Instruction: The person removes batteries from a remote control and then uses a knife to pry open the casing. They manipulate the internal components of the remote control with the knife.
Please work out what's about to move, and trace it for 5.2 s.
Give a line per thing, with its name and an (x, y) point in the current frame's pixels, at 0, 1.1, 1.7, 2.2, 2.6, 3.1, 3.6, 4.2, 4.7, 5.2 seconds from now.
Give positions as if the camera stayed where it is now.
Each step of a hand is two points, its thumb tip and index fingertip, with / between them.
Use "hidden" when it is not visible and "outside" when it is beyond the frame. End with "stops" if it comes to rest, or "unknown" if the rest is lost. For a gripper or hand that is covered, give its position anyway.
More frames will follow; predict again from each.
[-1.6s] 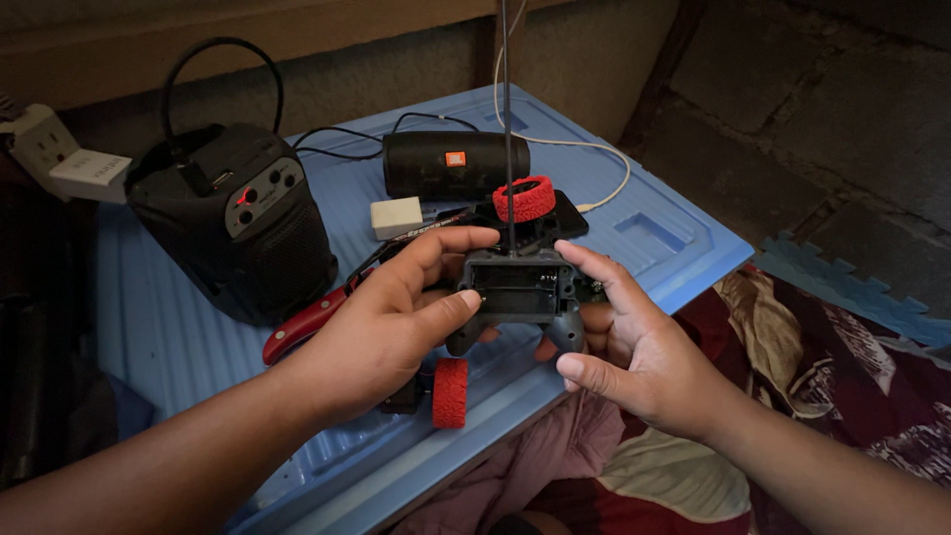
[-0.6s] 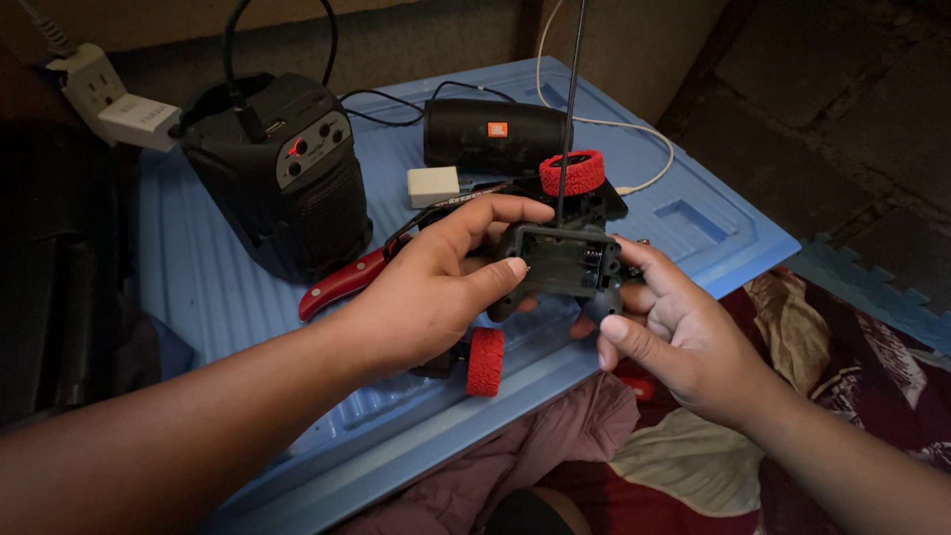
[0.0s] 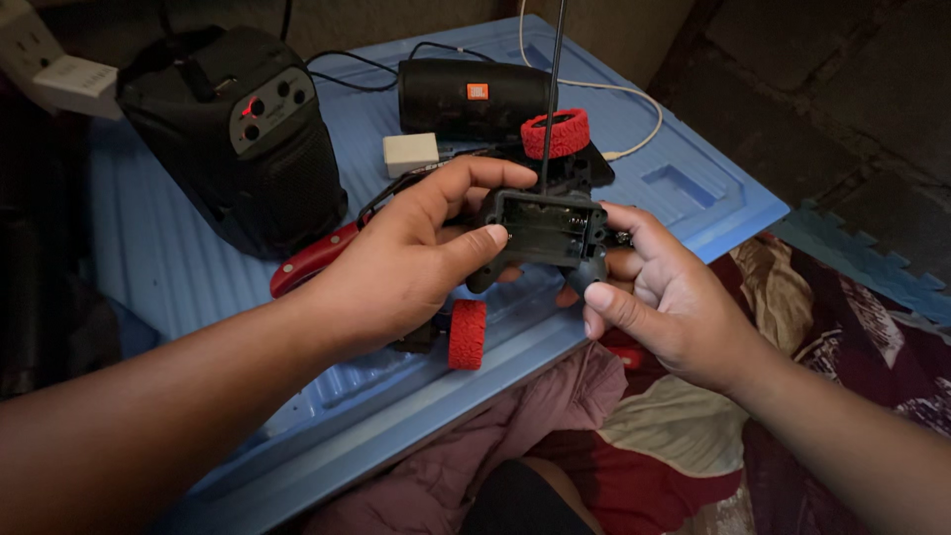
black remote control with antenna: (544, 233) (545, 232) (536, 205) (534, 199) (530, 195) (532, 197) (528, 205) (524, 205) (509, 218) (527, 227)
left hand: (501, 238)/(530, 183) (504, 246)/(527, 185) (498, 231)/(509, 177) (493, 229)/(509, 172) (478, 214)/(502, 169) (482, 221)/(508, 172) (483, 234)/(507, 174) (487, 233)/(502, 180) (477, 234)/(491, 190) (507, 284)/(520, 206)
right hand: (593, 290)/(581, 215) (595, 283)/(578, 212) (668, 209)/(665, 206) (625, 227)/(616, 204) (647, 232)/(641, 208) (677, 209)/(647, 188) (668, 215)/(631, 202) (646, 234)/(622, 223) (635, 225)/(627, 262) (632, 241)/(612, 213)

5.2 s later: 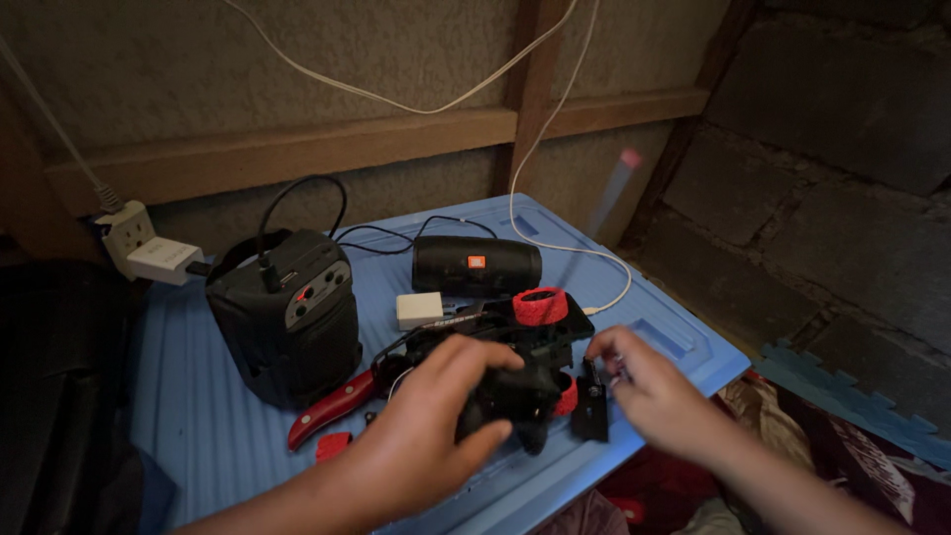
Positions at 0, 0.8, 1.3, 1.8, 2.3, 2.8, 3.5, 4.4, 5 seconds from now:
black remote control with antenna: (516, 395) (511, 411) (536, 367) (627, 358) (622, 356) (610, 349) stops
black toy car with red wheels: (473, 339) (473, 339) (473, 339) (482, 353) (477, 357) (475, 334) (471, 415) (428, 371) (421, 370)
left hand: (501, 437)/(511, 367) (510, 451)/(514, 352) (513, 422)/(497, 323) (456, 403)/(457, 313) (460, 409)/(446, 316) (466, 379)/(441, 294) (434, 448)/(482, 383) (433, 490)/(436, 345) (436, 410)/(436, 352)
right hand: (616, 388)/(595, 362) (557, 384)/(538, 374) (546, 419)/(543, 323) (635, 385)/(618, 326) (620, 348)/(610, 311) (603, 358)/(605, 343) (556, 440)/(564, 343) (432, 332)/(409, 324) (429, 337)/(418, 333)

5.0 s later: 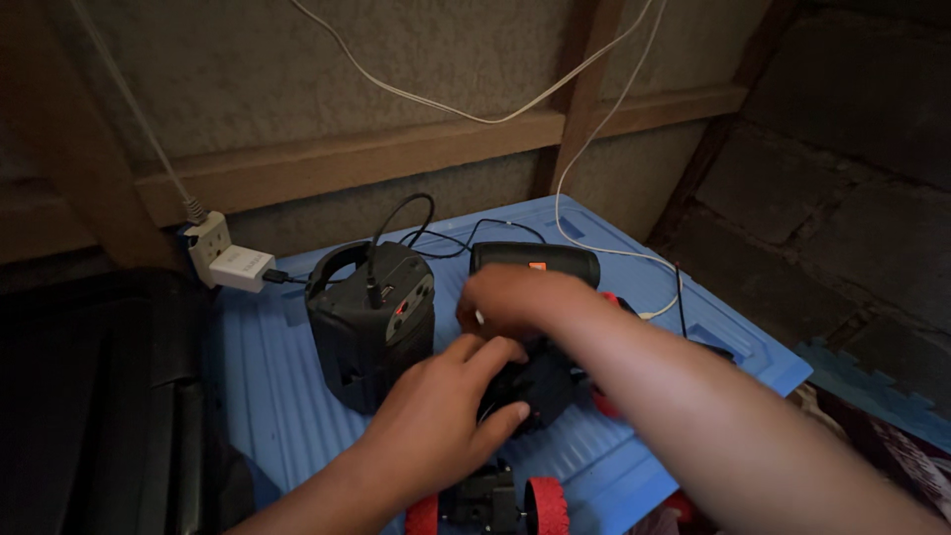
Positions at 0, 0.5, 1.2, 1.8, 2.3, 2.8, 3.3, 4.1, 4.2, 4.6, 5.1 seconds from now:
black toy car with red wheels: (532, 386) (547, 379) (548, 382) (576, 441) (585, 449) (585, 445) (585, 444) (579, 436) (576, 433) (569, 422) (575, 427)
red-handled knife: hidden (526, 309) (836, 249) (905, 367) (786, 365) (774, 351) (806, 386) (794, 355) (787, 358) (718, 295) (715, 309)
left hand: (521, 418)/(515, 361) (521, 430)/(521, 357) (536, 455)/(528, 337) (542, 478)/(532, 396) (550, 482)/(547, 404) (546, 481)/(556, 407) (547, 482)/(569, 403) (535, 470)/(553, 395) (530, 463)/(549, 390) (532, 457)/(542, 383) (541, 462)/(544, 384)
right hand: (490, 342)/(478, 338) (538, 294)/(538, 280) (752, 283)/(737, 270) (809, 382)/(762, 336) (750, 375)/(733, 338) (739, 362)/(730, 331) (751, 401)/(749, 362) (693, 370)/(685, 335) (682, 372)/(666, 344) (690, 308)/(656, 304) (679, 329)/(665, 313)

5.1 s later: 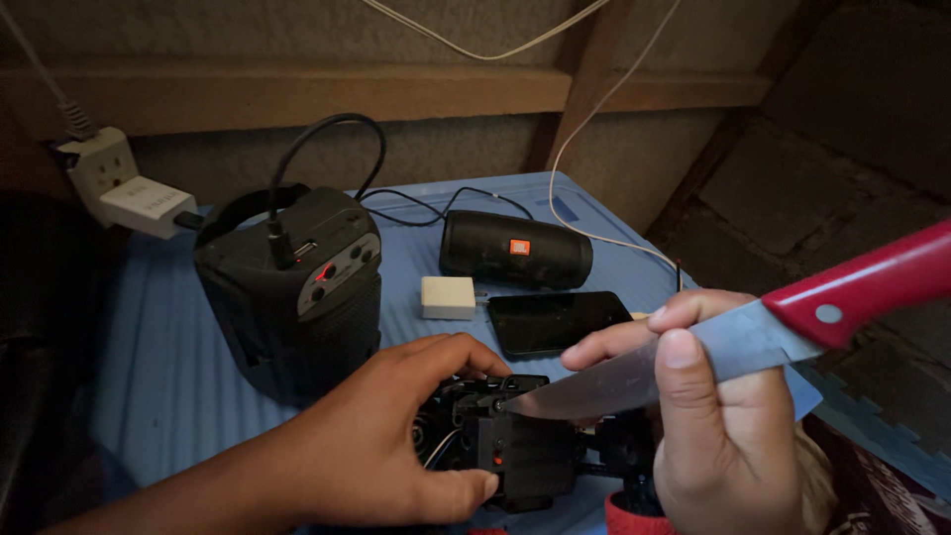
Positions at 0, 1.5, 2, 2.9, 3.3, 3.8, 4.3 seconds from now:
red-handled knife: (780, 320) (736, 349) (798, 381) (790, 431) (797, 424) (809, 429) (830, 486)
right hand: (682, 339)/(665, 316) (625, 378)/(598, 393) (643, 399)/(611, 377) (613, 441)/(599, 419) (614, 434)/(589, 406) (631, 425)/(581, 405) (622, 462)/(577, 464)

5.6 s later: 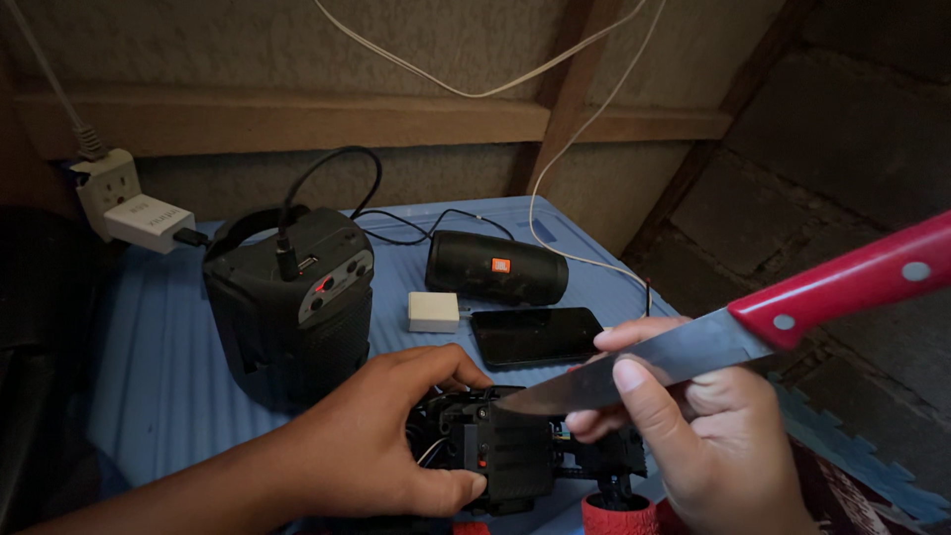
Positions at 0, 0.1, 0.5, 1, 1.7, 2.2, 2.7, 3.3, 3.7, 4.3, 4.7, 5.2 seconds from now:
red-handled knife: (746, 324) (743, 326) (743, 333) (729, 339) (716, 322) (681, 345) (711, 361) (720, 351) (719, 342) (730, 346) (717, 318) (697, 337)
right hand: (630, 373)/(603, 347) (626, 374)/(603, 344) (623, 379)/(614, 341) (610, 384)/(602, 348) (604, 376)/(593, 344) (584, 387)/(556, 384) (583, 392)/(560, 378) (598, 386)/(558, 377) (596, 386)/(559, 360) (602, 383)/(594, 358) (629, 359)/(606, 324) (612, 365)/(588, 359)

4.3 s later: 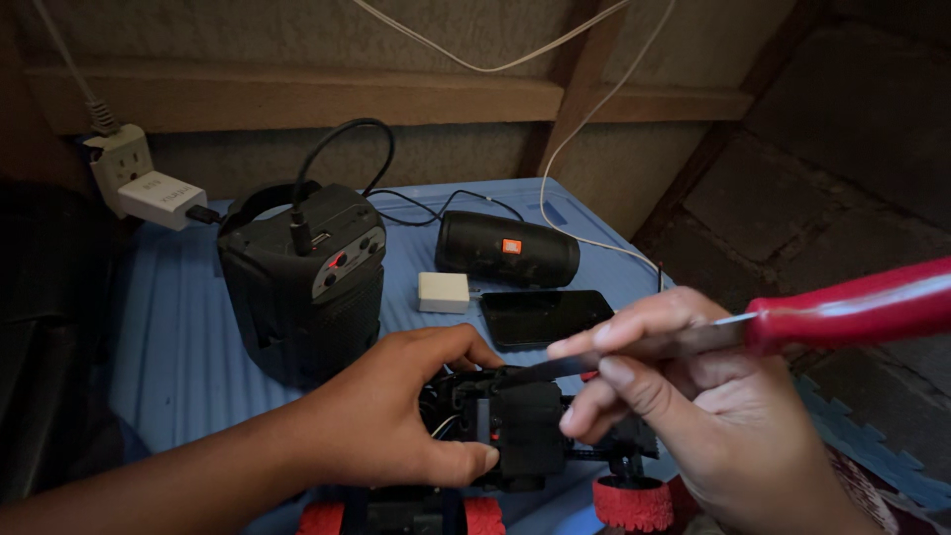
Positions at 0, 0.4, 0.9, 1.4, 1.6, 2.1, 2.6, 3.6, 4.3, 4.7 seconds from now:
red-handled knife: (750, 327) (738, 297) (716, 317) (713, 313) (712, 292) (715, 308) (736, 294) (736, 333) (727, 360) (716, 355)
left hand: (483, 465)/(491, 380) (482, 466)/(492, 385) (485, 467)/(496, 383) (485, 467)/(494, 385) (484, 466)/(493, 377) (493, 448)/(503, 363) (492, 442)/(504, 364) (492, 444)/(509, 370) (490, 437)/(506, 369) (487, 432)/(499, 375)
right hand: (617, 363)/(610, 338) (646, 339)/(623, 304) (628, 345)/(603, 339) (633, 348)/(626, 335) (713, 306)/(658, 321) (686, 329)/(648, 294) (809, 240)/(766, 219) (891, 314)/outside outside/(948, 282) outside

